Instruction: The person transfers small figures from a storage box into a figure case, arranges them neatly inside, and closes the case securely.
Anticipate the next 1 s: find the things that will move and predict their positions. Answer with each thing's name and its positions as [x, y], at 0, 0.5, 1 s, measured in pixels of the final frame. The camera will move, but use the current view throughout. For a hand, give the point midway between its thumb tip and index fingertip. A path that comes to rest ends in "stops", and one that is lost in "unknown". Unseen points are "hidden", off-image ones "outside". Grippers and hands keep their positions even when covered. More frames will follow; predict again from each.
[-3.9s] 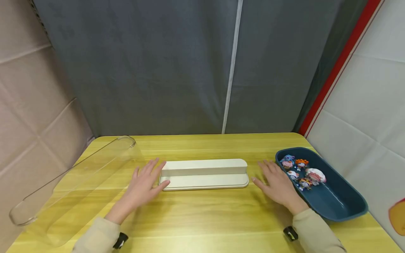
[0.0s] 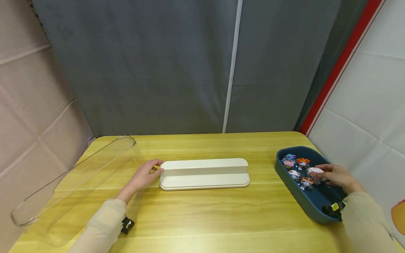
pink figurine with a white hat: [316, 174] [316, 168] [313, 160]
right hand: [317, 171] [316, 164] [315, 157]

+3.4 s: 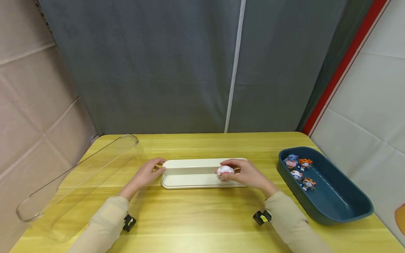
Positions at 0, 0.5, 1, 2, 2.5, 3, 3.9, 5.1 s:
pink figurine with a white hat: [225, 173] [214, 174] [204, 174] [189, 173] [185, 175] [182, 176] stops
right hand: [222, 172] [210, 174] [200, 173] [185, 173] [180, 174] [177, 175] [175, 176] [177, 172]

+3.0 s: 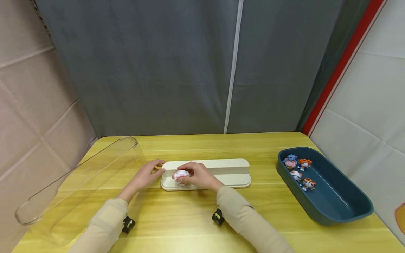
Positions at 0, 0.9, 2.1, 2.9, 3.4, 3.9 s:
right hand: [177, 176] [174, 177] [176, 173] [190, 170] [201, 170] [212, 169]

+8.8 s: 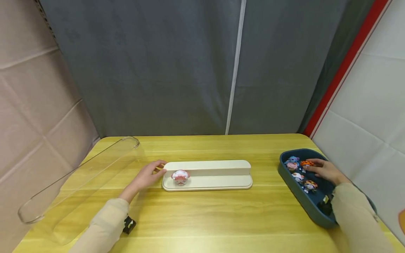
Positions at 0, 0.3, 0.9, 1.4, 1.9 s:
figurine with bright orange hair: [306, 166] [306, 166] [307, 166] [308, 162] [311, 156]
right hand: [309, 165] [309, 165] [309, 165] [310, 161] [313, 155]

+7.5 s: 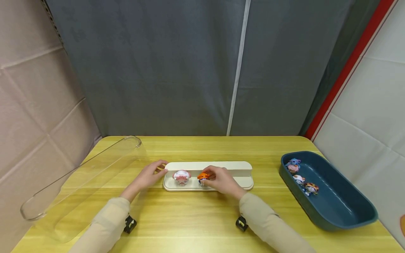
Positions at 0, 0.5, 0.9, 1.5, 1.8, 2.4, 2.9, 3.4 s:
right hand: [201, 179] [200, 179] [200, 179] [200, 178] [203, 177] [220, 174] [237, 169] [252, 163]

